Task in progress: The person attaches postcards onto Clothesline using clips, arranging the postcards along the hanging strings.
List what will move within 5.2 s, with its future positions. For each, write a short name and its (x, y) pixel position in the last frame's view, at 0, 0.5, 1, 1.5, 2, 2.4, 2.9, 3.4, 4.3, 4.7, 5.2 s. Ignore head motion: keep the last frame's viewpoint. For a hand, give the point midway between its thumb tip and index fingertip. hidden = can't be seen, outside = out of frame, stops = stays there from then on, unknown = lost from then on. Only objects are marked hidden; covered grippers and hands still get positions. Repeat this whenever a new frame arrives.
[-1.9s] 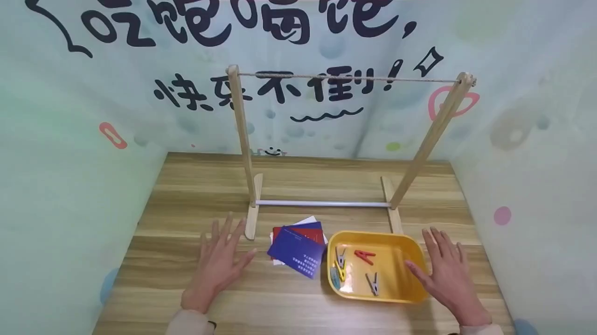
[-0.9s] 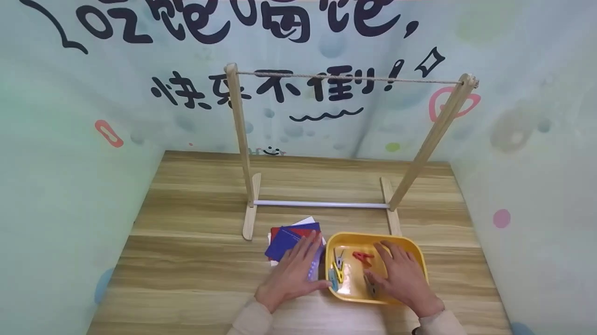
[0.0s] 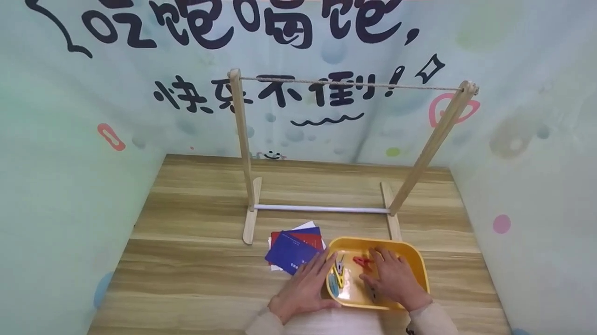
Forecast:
red clothespin: (362, 262) (362, 262) (360, 262) (360, 262) (358, 264) (354, 266) (357, 265) (358, 259) (351, 240) (350, 234) (344, 235)
left hand: (338, 271) (336, 272) (334, 269) (334, 269) (334, 269) (334, 269) (331, 265) (314, 248) (292, 252) (288, 248) (287, 248)
right hand: (363, 256) (362, 255) (361, 257) (363, 259) (362, 261) (360, 260) (358, 259) (362, 252) (359, 233) (357, 227) (351, 225)

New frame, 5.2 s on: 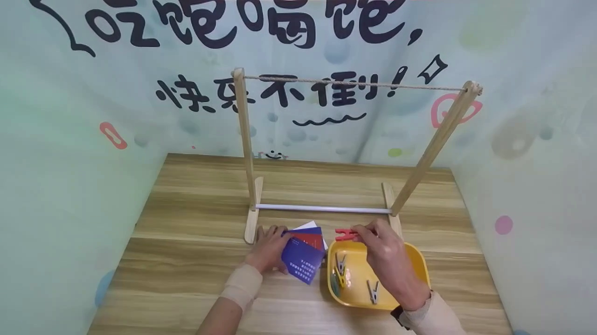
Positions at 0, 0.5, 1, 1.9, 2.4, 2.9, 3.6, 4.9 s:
blue postcard with small white text: (299, 259) (298, 259) (295, 255) (296, 231) (275, 202) (266, 185) (252, 153) (235, 125)
red clothespin: (346, 234) (345, 238) (345, 235) (337, 222) (343, 191) (338, 161) (308, 117) (270, 63)
left hand: (288, 248) (286, 246) (285, 242) (285, 226) (268, 197) (261, 183) (249, 154) (237, 125)
right hand: (353, 225) (355, 228) (354, 225) (346, 210) (352, 180) (346, 147) (312, 100) (278, 47)

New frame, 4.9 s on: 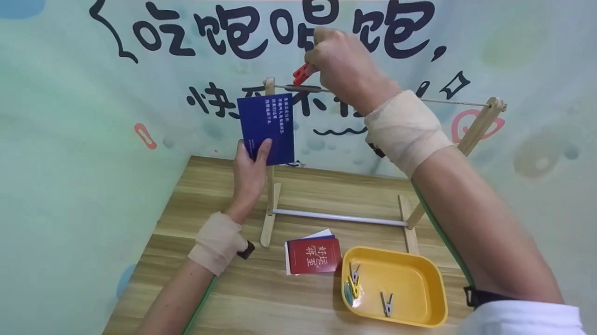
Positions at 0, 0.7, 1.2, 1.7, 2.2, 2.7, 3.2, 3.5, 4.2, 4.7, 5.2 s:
blue postcard with small white text: (267, 129) (268, 128) (272, 127) (273, 127) (288, 131) stops
red clothespin: (301, 73) (293, 85) (293, 91) (292, 90) (293, 89) (292, 82) stops
left hand: (264, 131) (267, 130) (269, 128) (270, 130) (268, 140) (266, 148) (273, 160) (283, 173) (304, 207) (330, 235) (344, 255)
right hand: (309, 59) (295, 72) (294, 76) (295, 78) (289, 67) (289, 70) (293, 113) (294, 144) (321, 199) (338, 221) (351, 241)

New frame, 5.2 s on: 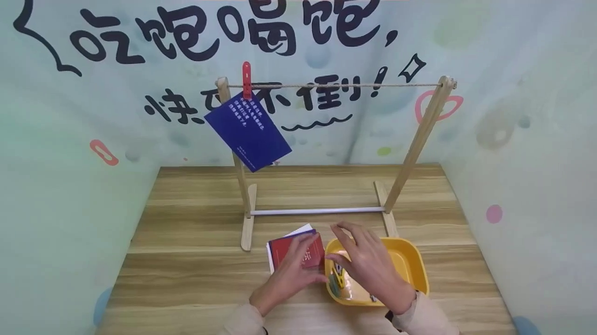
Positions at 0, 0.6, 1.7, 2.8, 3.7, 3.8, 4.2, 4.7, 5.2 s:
gray clothespin: (373, 298) hidden (373, 292) (365, 285) hidden hidden hidden (364, 275) (357, 257)
left hand: (323, 249) (329, 259) (336, 271) (335, 272) (335, 273) (335, 273) (334, 274) (319, 263) (292, 248)
right hand: (327, 234) (348, 257) (367, 275) (366, 278) (367, 275) (368, 275) (366, 274) (361, 265) (355, 247)

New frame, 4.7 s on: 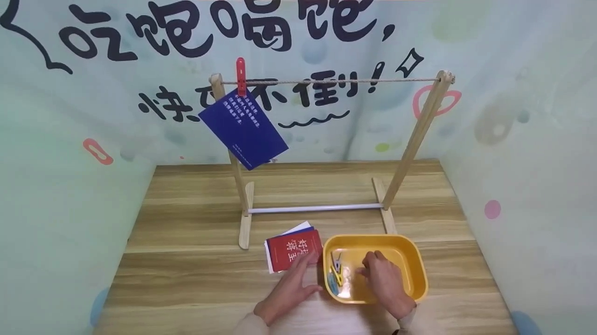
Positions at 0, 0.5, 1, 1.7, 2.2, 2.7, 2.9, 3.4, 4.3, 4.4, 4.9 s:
red postcard with white characters: (295, 250) (297, 250) (296, 250) (296, 248) (295, 243) (297, 232) (296, 224) (285, 196) (280, 165) (279, 163) (272, 147)
gray clothespin: (362, 272) (355, 255) (347, 237) (335, 225) (335, 224) (333, 217) (332, 213) (330, 196) (312, 138) (311, 131) (304, 107)
left hand: (318, 261) (290, 246) (281, 240) (282, 244) (280, 239) (284, 231) (284, 224) (274, 200) (272, 168) (272, 166) (268, 153)
right hand: (359, 262) (353, 244) (342, 227) (329, 217) (329, 217) (329, 211) (328, 206) (327, 186) (309, 119) (308, 111) (302, 84)

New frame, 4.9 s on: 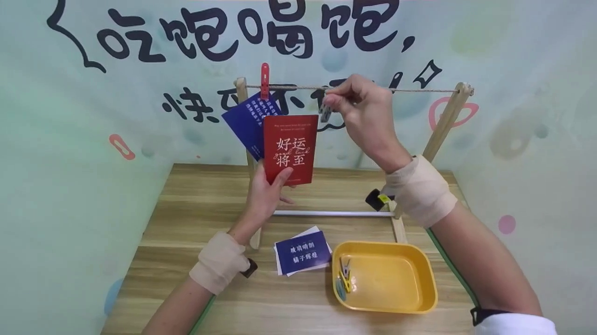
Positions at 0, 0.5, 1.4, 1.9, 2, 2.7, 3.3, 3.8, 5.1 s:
red postcard with white characters: (290, 150) (289, 140) (284, 131) stops
gray clothespin: (326, 112) (315, 90) (304, 83) (299, 89) (299, 90) (300, 84) stops
left hand: (285, 155) (285, 147) (284, 138) (284, 138) (284, 139) (282, 151) (284, 166) (287, 177) (317, 234)
right hand: (324, 90) (313, 65) (299, 55) (291, 63) (290, 64) (295, 71) (318, 94) (337, 135) (357, 218)

